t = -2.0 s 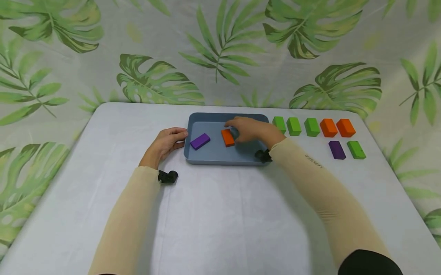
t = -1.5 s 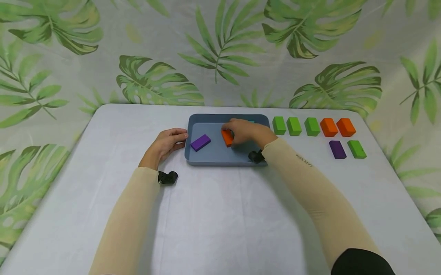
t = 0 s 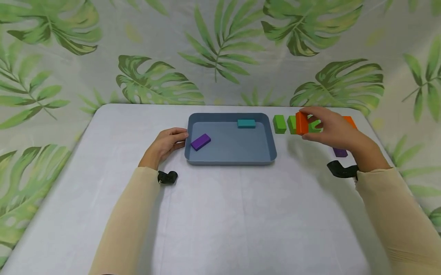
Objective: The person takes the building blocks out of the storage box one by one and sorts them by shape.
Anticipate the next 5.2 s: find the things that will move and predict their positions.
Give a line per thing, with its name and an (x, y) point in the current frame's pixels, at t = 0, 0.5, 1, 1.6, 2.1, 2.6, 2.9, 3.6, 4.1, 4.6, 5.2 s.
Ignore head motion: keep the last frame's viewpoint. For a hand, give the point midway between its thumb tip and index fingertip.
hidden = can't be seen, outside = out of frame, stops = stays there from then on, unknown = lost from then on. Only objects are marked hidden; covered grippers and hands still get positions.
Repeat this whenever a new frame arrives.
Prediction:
flat orange rectangular block: (302, 123) (337, 126) (348, 137) (331, 141) (324, 143) (321, 145) (319, 147) (318, 148) (314, 148) stops
right hand: (302, 125) (337, 129) (348, 138) (331, 142) (324, 144) (322, 146) (322, 147) (320, 147) (307, 137) (271, 130) (216, 132)

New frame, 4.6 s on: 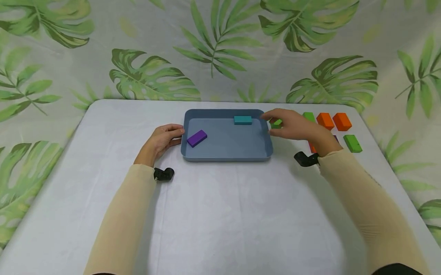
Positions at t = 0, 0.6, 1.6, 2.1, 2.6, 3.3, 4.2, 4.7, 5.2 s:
flat purple rectangular block: (197, 138) (197, 138) (201, 134) (229, 129) (260, 128) (296, 127) (302, 136) (300, 138) (298, 143)
right hand: (268, 126) (213, 129) (202, 133) (230, 129) (261, 128) (297, 128) (302, 137) (300, 138) (298, 141)

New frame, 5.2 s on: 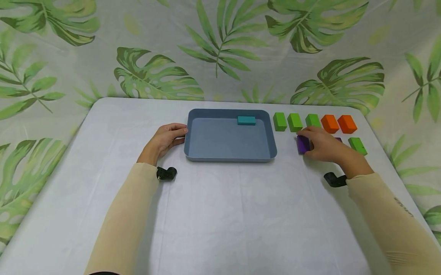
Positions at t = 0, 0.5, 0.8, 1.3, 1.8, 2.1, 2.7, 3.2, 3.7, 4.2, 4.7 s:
flat teal rectangular block: (246, 120) (246, 120) (246, 120) (246, 120) (246, 120) (246, 120) (241, 121) (237, 125) stops
right hand: (303, 143) (302, 145) (302, 145) (304, 139) (285, 128) (255, 122) (243, 125) (237, 130) (236, 125) (239, 126) (237, 122)

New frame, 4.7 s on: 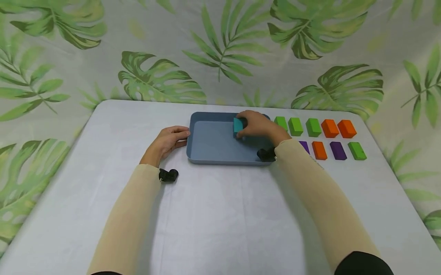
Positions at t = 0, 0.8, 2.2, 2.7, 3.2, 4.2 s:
flat teal rectangular block: (238, 128) (264, 125) (299, 138) (289, 148) stops
right hand: (239, 126) (265, 125) (300, 138) (290, 148) (287, 150) (298, 155)

